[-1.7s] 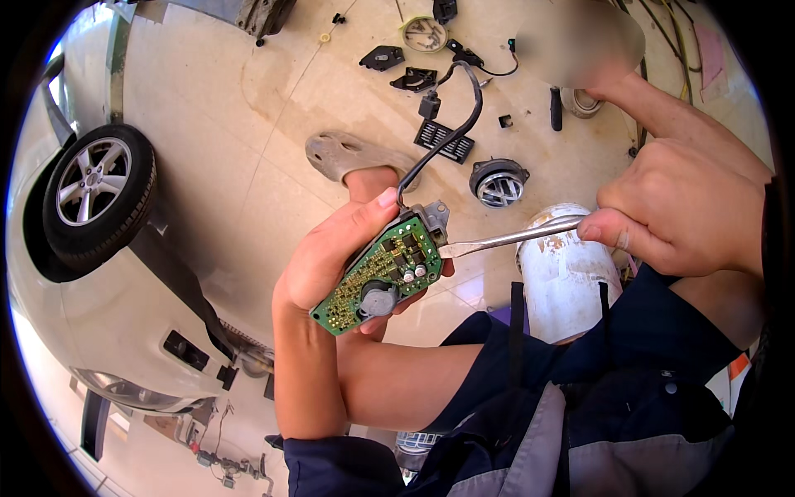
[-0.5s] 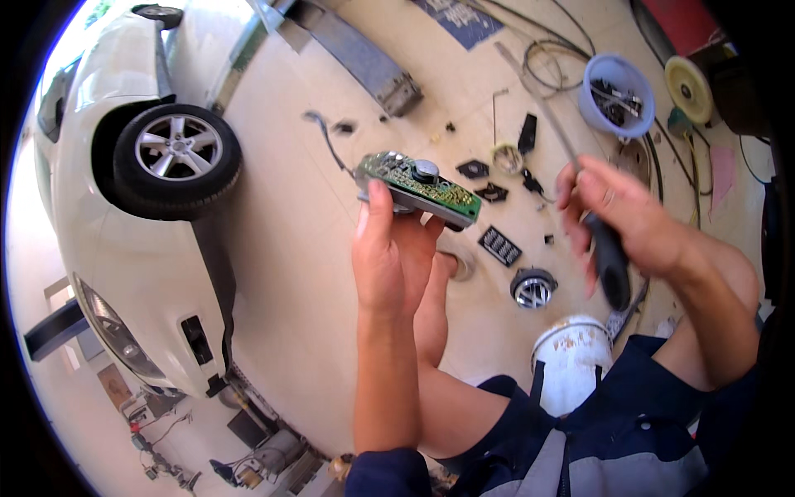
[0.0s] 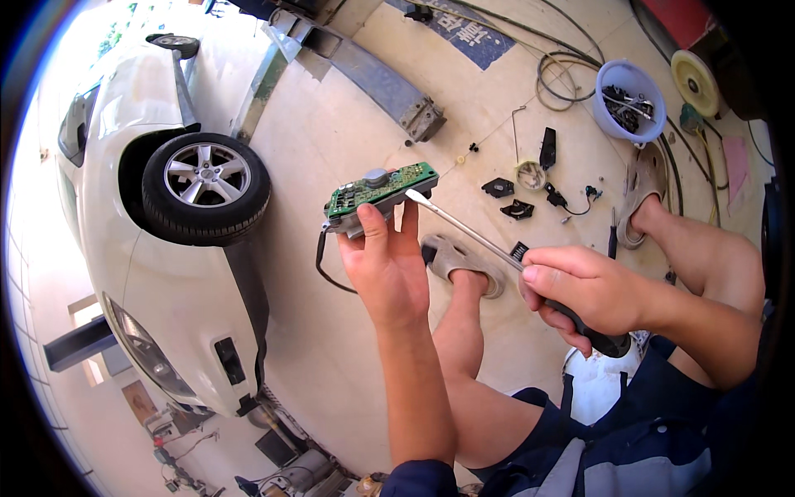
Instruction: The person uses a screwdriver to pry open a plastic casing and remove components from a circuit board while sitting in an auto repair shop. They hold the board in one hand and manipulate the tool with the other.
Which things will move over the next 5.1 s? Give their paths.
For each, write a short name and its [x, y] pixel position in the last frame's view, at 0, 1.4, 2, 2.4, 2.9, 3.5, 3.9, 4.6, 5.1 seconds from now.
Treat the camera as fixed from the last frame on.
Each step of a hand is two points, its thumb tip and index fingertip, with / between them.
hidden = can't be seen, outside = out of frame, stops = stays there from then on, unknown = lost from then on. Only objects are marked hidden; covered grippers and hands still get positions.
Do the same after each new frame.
green circuit board in grey casing with cable: [380, 196] [392, 199] [386, 201] [391, 200] [393, 200] [392, 191] [396, 184] [457, 184] [436, 190]
long flathead screwdriver with black handle: [522, 267] [516, 271] [531, 253] [533, 254] [525, 261] [541, 224] [536, 195] [529, 142] [531, 100]
left hand: [362, 208]/[359, 187] [414, 206]/[369, 183] [403, 205]/[365, 192] [407, 202]/[375, 193] [402, 202]/[392, 188] [361, 197]/[373, 192] [362, 192]/[391, 172] [402, 198]/[453, 175] [419, 208]/[428, 168]
right hand: [529, 275]/[540, 309] [511, 270]/[529, 304] [523, 249]/[548, 285] [523, 248]/[546, 284] [516, 257]/[539, 295] [539, 223]/[556, 263] [525, 188]/[528, 219] [503, 194]/[489, 145] [505, 187]/[500, 144]

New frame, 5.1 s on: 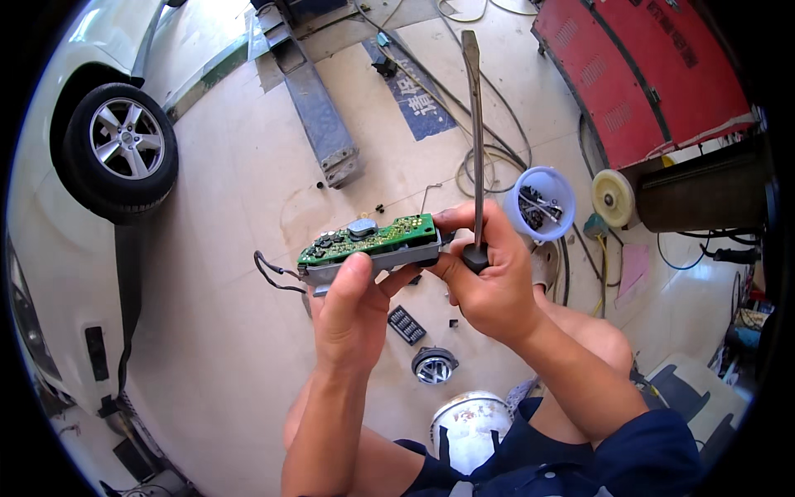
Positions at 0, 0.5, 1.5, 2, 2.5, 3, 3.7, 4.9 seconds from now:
green circuit board in grey casing with cable: [370, 246] [309, 236] [301, 237] [304, 236] [309, 233] [321, 234] [341, 231] [345, 231]
long flathead screwdriver with black handle: [478, 193] [458, 263] [444, 313] [436, 314] [436, 311] [439, 312] [449, 303] [452, 311]
left hand: [355, 259]/[366, 223] [314, 245]/[300, 210] [312, 242]/[282, 214] [327, 235]/[285, 224] [325, 229]/[296, 220] [341, 227]/[335, 217] [370, 238]/[340, 225] [357, 242]/[333, 224]
right hand: [430, 258]/[438, 222] [471, 306]/[448, 320] [456, 322]/[444, 349] [443, 324]/[433, 349] [442, 320]/[434, 347] [454, 315]/[448, 351] [469, 303]/[468, 342] [476, 313]/[482, 355]

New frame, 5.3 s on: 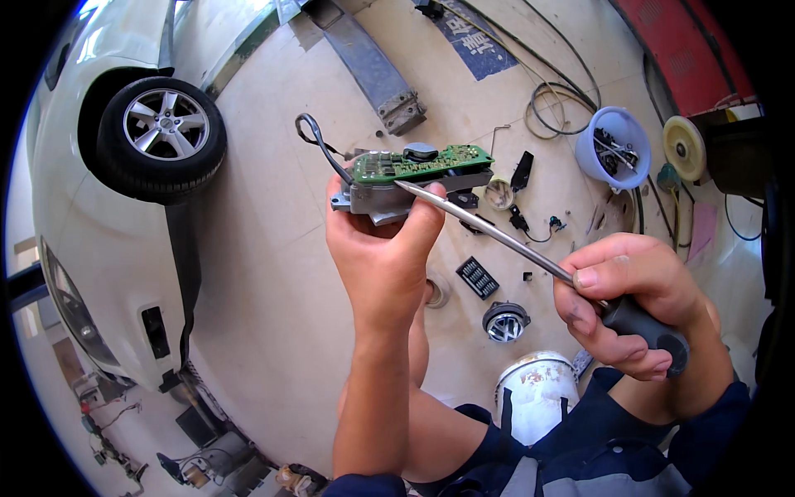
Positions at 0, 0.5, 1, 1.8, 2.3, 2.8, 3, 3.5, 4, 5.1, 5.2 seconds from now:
green circuit board in grey casing with cable: [414, 175] [419, 178] [411, 177] [422, 179] [419, 179] [426, 185] [425, 179] [425, 180] [380, 180] [391, 230] [391, 231]
long flathead screwdriver with black handle: [553, 270] [551, 287] [535, 294] [527, 296] [524, 298] [537, 285] [528, 292] [521, 295] [566, 280] [555, 278] [553, 279]
left hand: [437, 188]/[390, 165] [448, 193]/[383, 171] [447, 188]/[379, 177] [457, 182]/[390, 179] [456, 179]/[388, 178] [459, 192]/[393, 180] [464, 187]/[397, 174] [463, 183]/[397, 175] [393, 178]/[355, 165] [378, 170]/[435, 178] [374, 168]/[433, 177]
right hand: [583, 275]/[592, 325] [562, 288]/[565, 338] [547, 298]/[547, 348] [538, 295]/[535, 346] [538, 298]/[533, 348] [545, 284]/[550, 334] [536, 291]/[541, 338] [534, 295]/[533, 344] [584, 264]/[578, 317] [582, 302]/[585, 314] [580, 302]/[584, 314]

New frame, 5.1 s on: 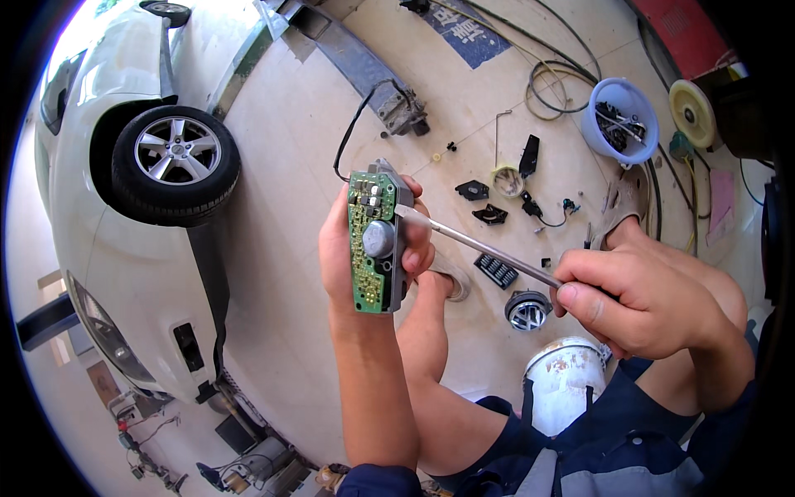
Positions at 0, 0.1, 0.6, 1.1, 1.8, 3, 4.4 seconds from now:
green circuit board in grey casing with cable: [378, 239] [377, 239] [396, 222] [403, 222] [389, 231] [383, 231] [380, 251]
long flathead screwdriver with black handle: [540, 275] [539, 275] [528, 282] [521, 276] [509, 278] [504, 276] [520, 275]
left hand: [360, 182]/[413, 183] [355, 181]/[411, 182] [334, 183]/[401, 174] [345, 192]/[409, 177] [337, 196]/[396, 178] [337, 193]/[394, 176] [369, 190]/[420, 223]
right hand: [568, 299]/[577, 310] [567, 299]/[576, 310] [535, 301]/[552, 305] [519, 286]/[538, 296] [510, 292]/[527, 302] [502, 286]/[518, 301] [525, 283]/[552, 302]

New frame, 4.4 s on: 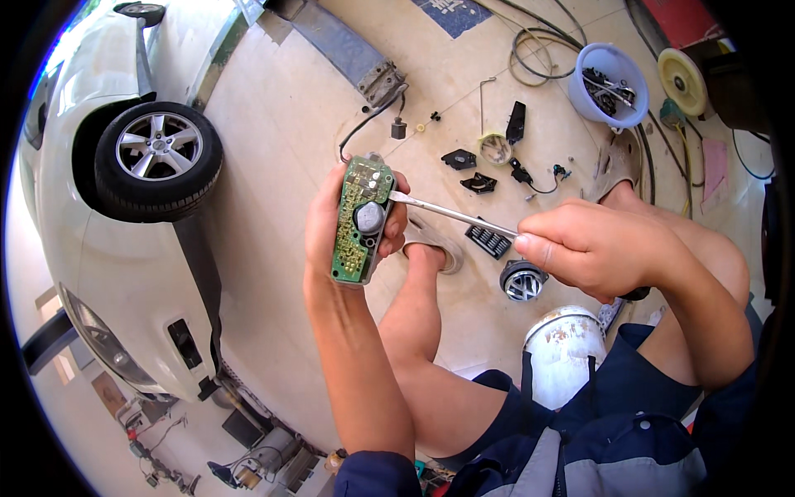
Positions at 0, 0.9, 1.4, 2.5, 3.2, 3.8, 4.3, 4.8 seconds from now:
green circuit board in grey casing with cable: [363, 220] [338, 214] [345, 217] [346, 219] [431, 203] [449, 164] [452, 110] [490, 81]
long flathead screwdriver with black handle: [515, 236] [511, 223] [522, 217] [506, 227] [522, 119] [524, 80] [536, 103] [485, 95]
left hand: [348, 157]/[404, 187] [329, 158]/[381, 165] [322, 150]/[392, 164] [347, 167]/[391, 174] [424, 141]/[476, 126] [410, 118]/[459, 92] [346, 100]/[420, 98] [377, 99]/[394, 82]
right hand: [522, 244]/[551, 264] [529, 234]/[556, 252] [540, 231]/[566, 247] [523, 241]/[540, 257] [487, 145]/[480, 118] [488, 102]/[478, 78] [495, 126]/[502, 122] [571, 109]/[496, 142]

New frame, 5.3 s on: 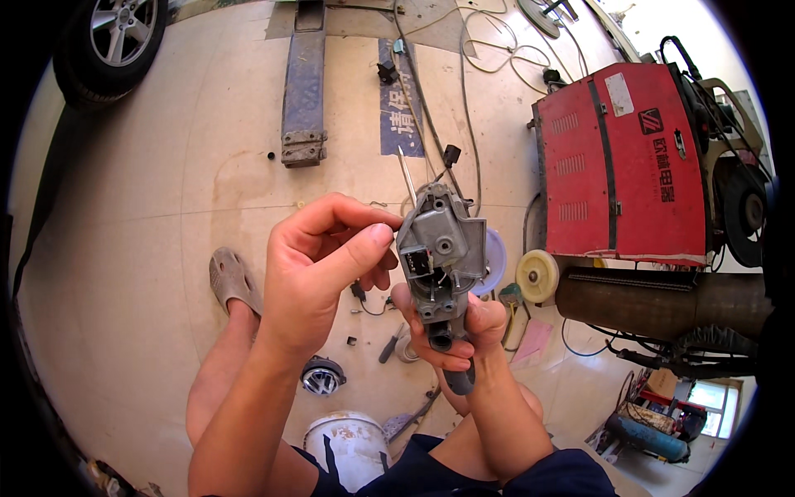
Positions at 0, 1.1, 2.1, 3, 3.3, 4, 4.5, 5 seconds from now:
green circuit board in grey casing with cable: [440, 258] [429, 266] [441, 261] [449, 274] [442, 264] [417, 235] [372, 238] [372, 251]
left hand: [379, 229]/[392, 223] [377, 224]/[392, 214] [378, 233]/[385, 227] [378, 259]/[384, 250] [376, 250]/[384, 241] [393, 213]/[394, 204] [397, 231]/[380, 209] [397, 252]/[378, 228]
right hand: [479, 307]/[412, 293] [458, 324]/[404, 278] [483, 304]/[404, 305] [486, 311]/[403, 320] [486, 303]/[412, 329] [437, 285]/[415, 261] [399, 287]/[399, 272] [395, 309]/[397, 293]

